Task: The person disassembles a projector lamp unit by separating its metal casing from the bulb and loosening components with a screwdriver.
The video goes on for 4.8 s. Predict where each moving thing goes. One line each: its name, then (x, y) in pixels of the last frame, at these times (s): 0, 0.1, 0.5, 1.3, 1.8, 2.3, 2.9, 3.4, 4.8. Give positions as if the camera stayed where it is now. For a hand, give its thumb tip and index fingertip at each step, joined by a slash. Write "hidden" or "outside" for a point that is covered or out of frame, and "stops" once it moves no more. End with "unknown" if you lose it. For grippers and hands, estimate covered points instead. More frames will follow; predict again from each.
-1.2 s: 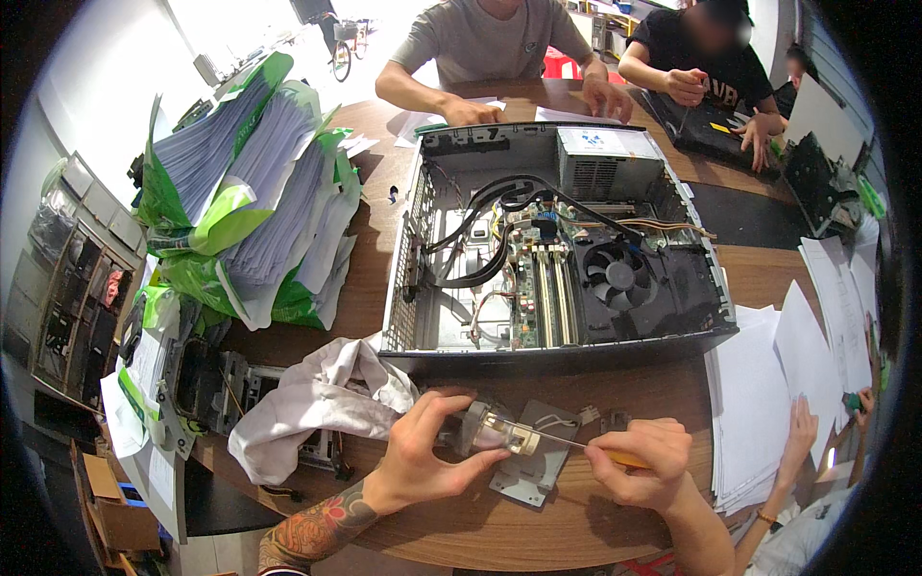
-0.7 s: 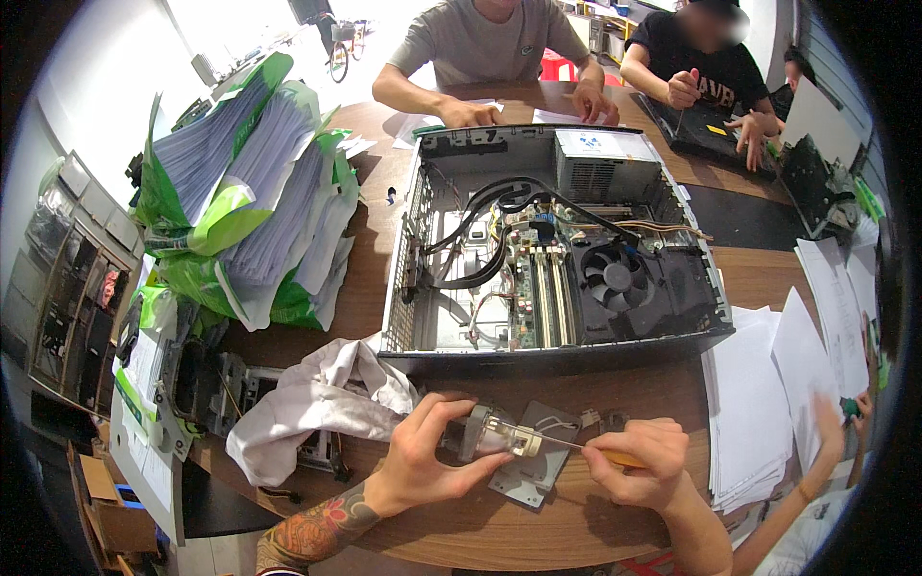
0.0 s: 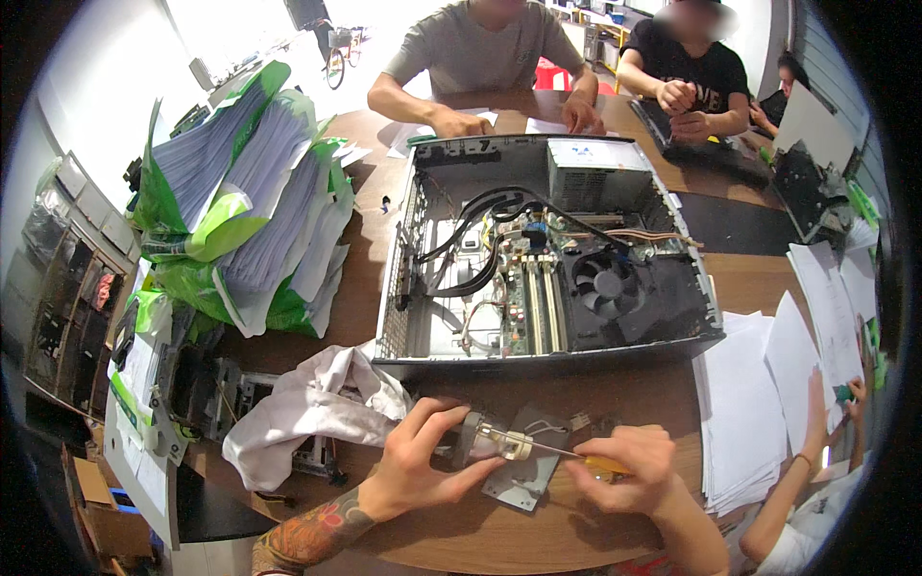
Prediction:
yellow-handled screwdriver: (583, 458) (580, 458) (583, 445) (578, 447) (572, 444) (572, 449) (572, 438) (573, 443) (576, 448)
left hand: (495, 462)/(468, 411) (494, 462)/(467, 411) (488, 453)/(468, 401) (486, 454)/(464, 401) (484, 451)/(460, 399) stops
right hand: (574, 462)/(583, 450) (572, 465)/(582, 449) (575, 454)/(583, 442) (571, 448)/(582, 440) (570, 440)/(578, 437) (566, 452)/(577, 444) (568, 454)/(581, 432) (567, 448)/(583, 441) (567, 456)/(583, 439)

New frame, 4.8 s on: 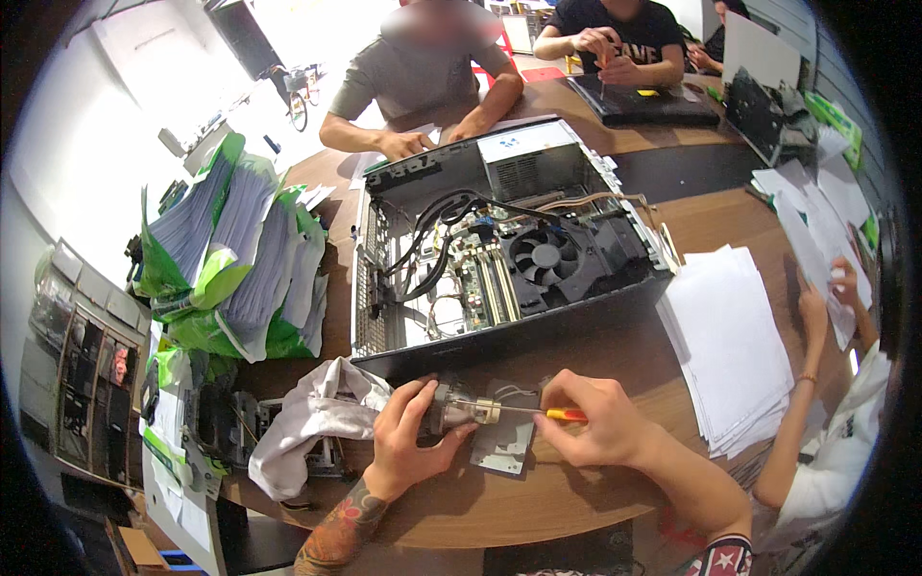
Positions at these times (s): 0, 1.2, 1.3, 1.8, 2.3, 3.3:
yellow-handled screwdriver: (545, 412) (529, 426) (525, 423) (522, 424) stops
left hand: (469, 428)/(438, 384) (455, 425)/(420, 387) (456, 425)/(420, 385) (454, 420)/(421, 384) stops
right hand: (538, 421)/(550, 403) (518, 430)/(520, 430) (518, 431)/(525, 421) (526, 422)/(520, 445) (526, 433)/(525, 427) (525, 432)/(524, 444)

